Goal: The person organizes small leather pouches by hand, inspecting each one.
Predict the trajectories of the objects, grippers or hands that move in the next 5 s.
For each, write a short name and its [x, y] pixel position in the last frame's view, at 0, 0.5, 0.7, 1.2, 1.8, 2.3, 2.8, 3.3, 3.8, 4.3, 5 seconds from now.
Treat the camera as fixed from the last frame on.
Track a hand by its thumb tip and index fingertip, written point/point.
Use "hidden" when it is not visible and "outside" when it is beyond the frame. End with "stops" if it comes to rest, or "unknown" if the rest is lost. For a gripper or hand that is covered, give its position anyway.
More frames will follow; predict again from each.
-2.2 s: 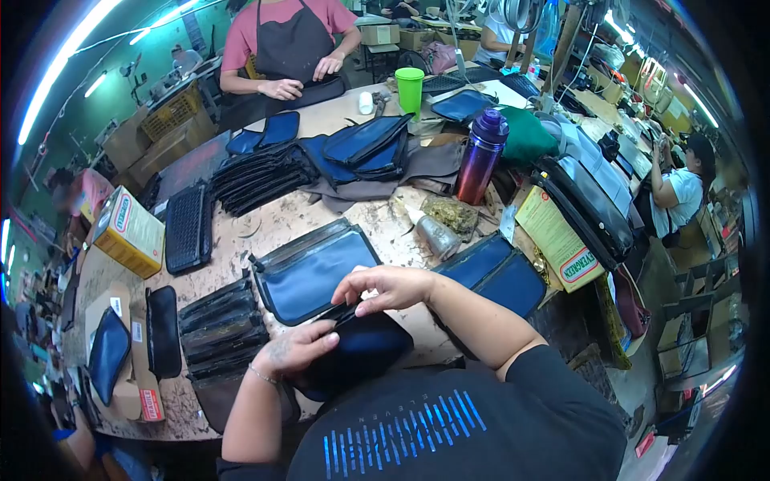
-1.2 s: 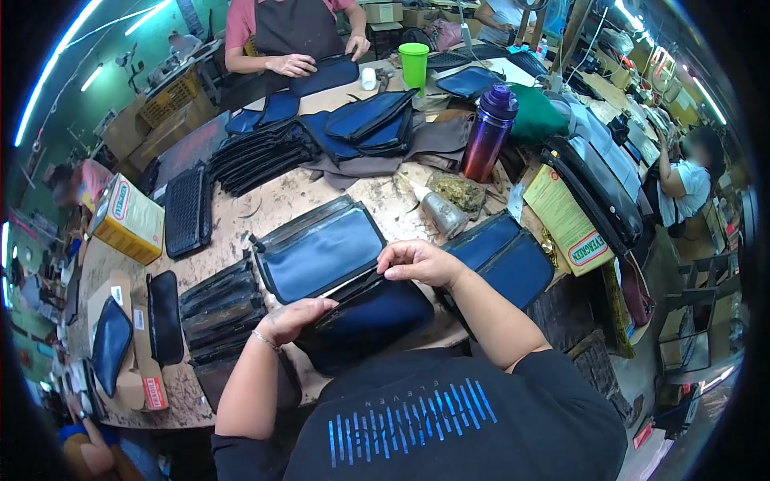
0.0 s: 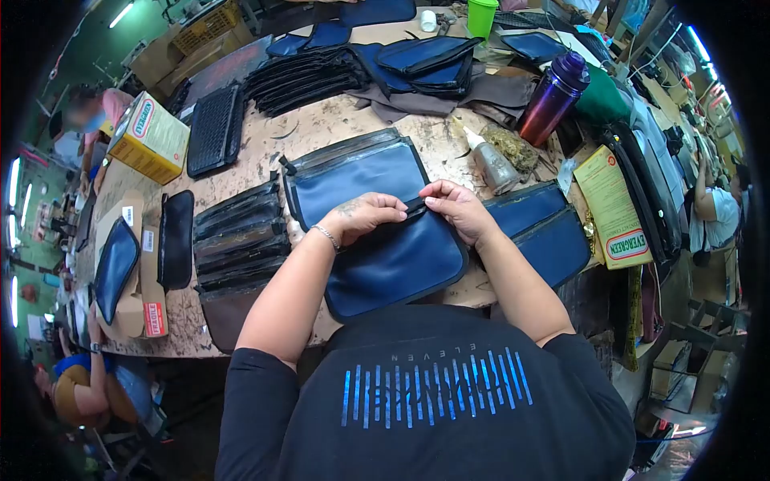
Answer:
left hand: [406, 215]/[409, 219] [420, 214]/[418, 215] [421, 217]/[418, 218] [420, 213]/[417, 219] [422, 220]/[416, 220] [427, 224]/[420, 224] [429, 225]/[424, 225] [416, 229]/[416, 230] [400, 231]/[400, 230] [403, 234]/[401, 236] [407, 239]/[405, 241]
right hand: [428, 200]/[422, 195] [429, 200]/[426, 200] [427, 201]/[426, 201] [428, 205]/[426, 206] [432, 206]/[430, 209] [431, 216]/[431, 199] [437, 215]/[431, 194] [426, 217]/[421, 216] [418, 226]/[417, 222] [419, 232]/[418, 227] [417, 233]/[420, 228]

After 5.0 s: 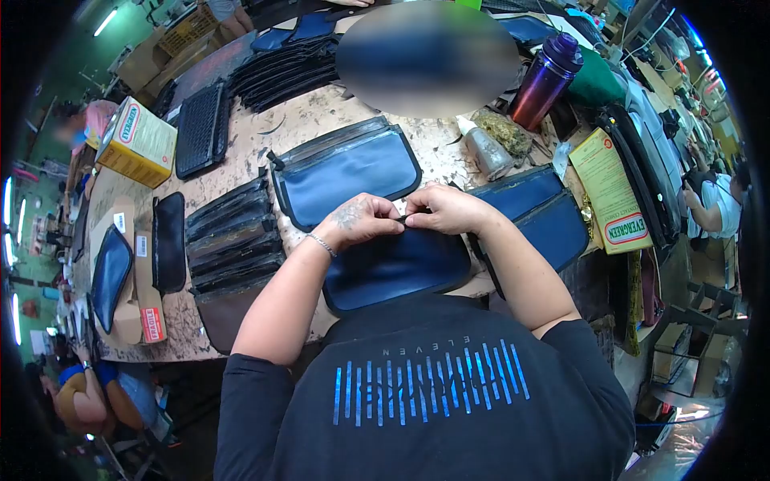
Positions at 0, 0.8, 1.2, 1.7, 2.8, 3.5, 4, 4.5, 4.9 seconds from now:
stack of brown leather pouches: [235, 259] [235, 259] [229, 287] [236, 274] [239, 257] [175, 264] [70, 296] [70, 315] hidden
left hand: [400, 230]/[397, 231] [214, 301]/[192, 300] [212, 302]/[202, 298] [210, 277]/[190, 259] [203, 262]/[190, 251] [160, 267]/[140, 244] [72, 303]/[90, 305] [92, 270]/[87, 270] [258, 270]/[238, 259]
right hand: [410, 223]/[412, 218] [414, 216]/[413, 198] [413, 218]/[410, 205] [413, 220]/[413, 209] stops

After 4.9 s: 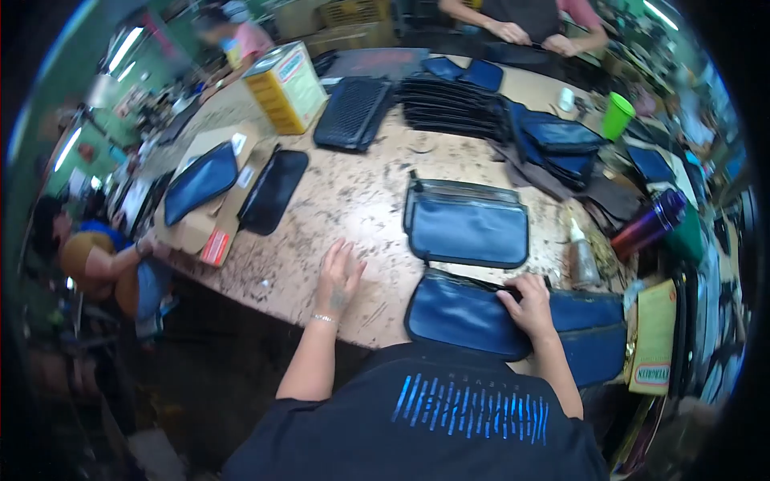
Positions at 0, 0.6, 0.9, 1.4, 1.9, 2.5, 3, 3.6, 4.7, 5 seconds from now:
left hand: [360, 263]/[347, 244] [473, 282]/[478, 260] [496, 277]/[496, 270] [489, 290]/[496, 286] [497, 292]/[499, 289] [484, 287]/[481, 287] [489, 288]/[486, 288] [491, 290]/[490, 284] [492, 290]/[483, 288] [467, 272]/[459, 282]
right hand: [500, 295]/[509, 286] [512, 305]/[510, 277] [522, 293]/[518, 276] [507, 293]/[507, 287] [507, 295]/[509, 290] [507, 287]/[508, 286] [507, 288]/[505, 289] [501, 286]/[502, 285] [514, 290]/[515, 287] [502, 278]/[501, 276]

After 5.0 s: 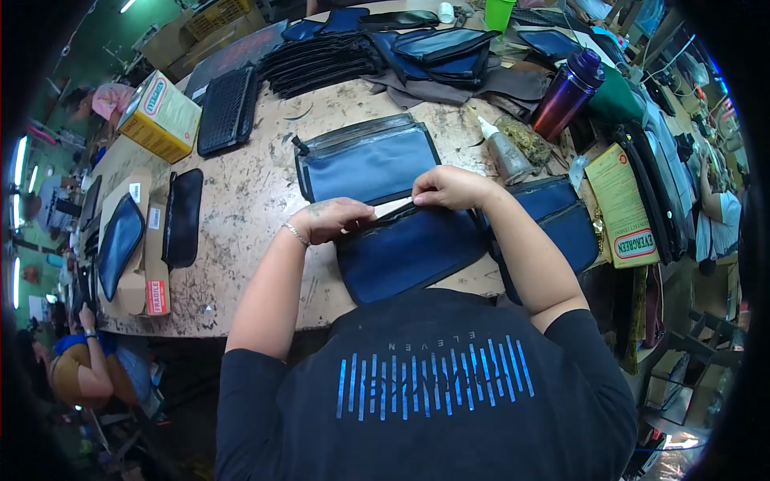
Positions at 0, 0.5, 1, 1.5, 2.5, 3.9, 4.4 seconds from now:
navy blue leather zip pouch: [411, 251] [398, 258] [397, 260] [396, 259] [407, 250] [392, 259] [390, 255]
left hand: [376, 213]/[375, 226] [365, 228]/[372, 228] [372, 234]/[372, 229] [376, 231]/[373, 227] [378, 228]/[370, 229] [353, 234]/[364, 224] [343, 289]/[357, 238]
right hand: [417, 204]/[417, 202] [382, 219]/[385, 216] [381, 220]/[383, 217] [382, 222]/[384, 215] [411, 200]/[417, 195] [388, 235]/[382, 226] [399, 201]/[393, 198]

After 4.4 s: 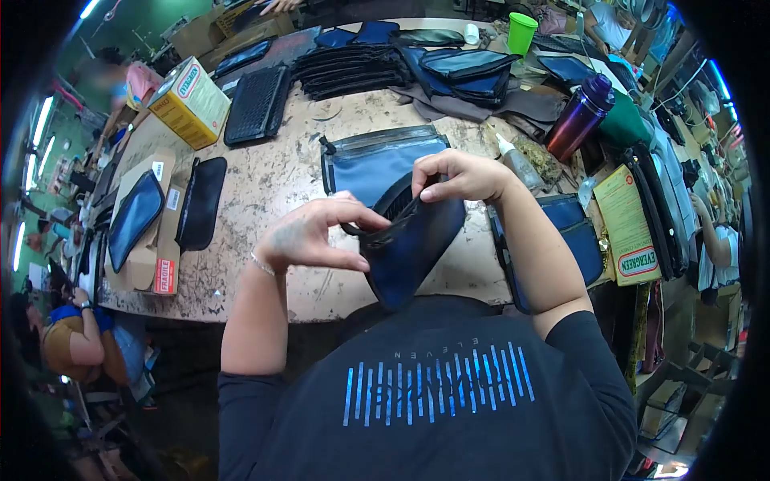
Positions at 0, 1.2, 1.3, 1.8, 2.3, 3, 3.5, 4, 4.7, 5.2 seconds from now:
navy blue leather zip pouch: [411, 247] [408, 230] [410, 234] [414, 239] [412, 249] [413, 248] [397, 247] [414, 257] [400, 263] [397, 264]
left hand: [365, 273]/[383, 226] [400, 247]/[371, 221] [395, 253]/[368, 231] [402, 224]/[398, 207] [415, 223]/[404, 213] [419, 218]/[402, 214] [334, 177]/[335, 160] [371, 212]/[372, 223] [396, 233]/[392, 240] [389, 243]/[381, 240]
right hand: [423, 199]/[417, 196] [423, 229]/[424, 212] [425, 239]/[426, 223] [432, 265]/[425, 237] [444, 234]/[432, 222] [476, 206]/[475, 200] [424, 228]/[416, 200] [415, 225]/[410, 215] [412, 225]/[410, 220] [407, 232]/[402, 219]

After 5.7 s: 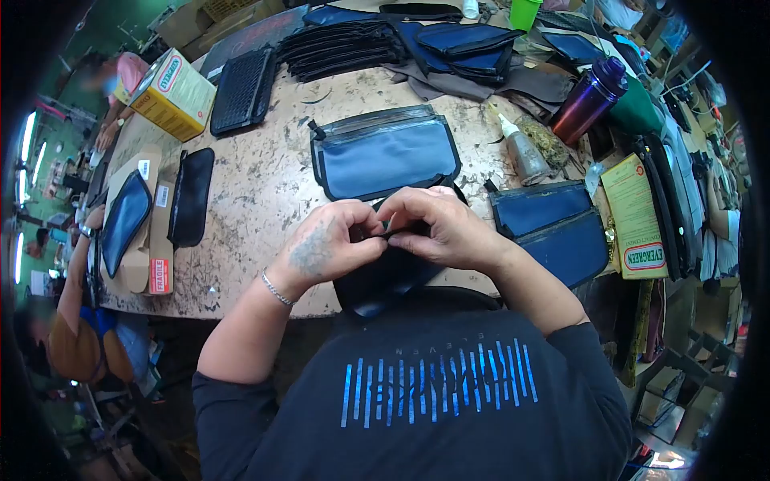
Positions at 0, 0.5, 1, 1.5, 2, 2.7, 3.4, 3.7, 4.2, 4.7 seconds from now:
navy blue leather zip pouch: [391, 265] [406, 251] [423, 240] [416, 240] [429, 249] [442, 255] [428, 254] [425, 255] [426, 259] [416, 256]
left hand: [379, 244]/[370, 238] [376, 227]/[367, 226] [382, 231]/[388, 170] [397, 227]/[375, 205] [413, 255]/[394, 227] [427, 255]/[426, 239] [404, 256]/[414, 253] [395, 256]/[415, 251] [407, 268]/[415, 241] [405, 248]/[398, 249]
right hand: [396, 244]/[388, 222] [427, 210]/[419, 188] [440, 185]/[437, 185] [443, 230]/[440, 208] [448, 241]/[452, 224] [430, 210]/[447, 221] [420, 223]/[440, 234] [434, 254]/[437, 252] [443, 259]/[444, 258] [429, 252]/[433, 249]

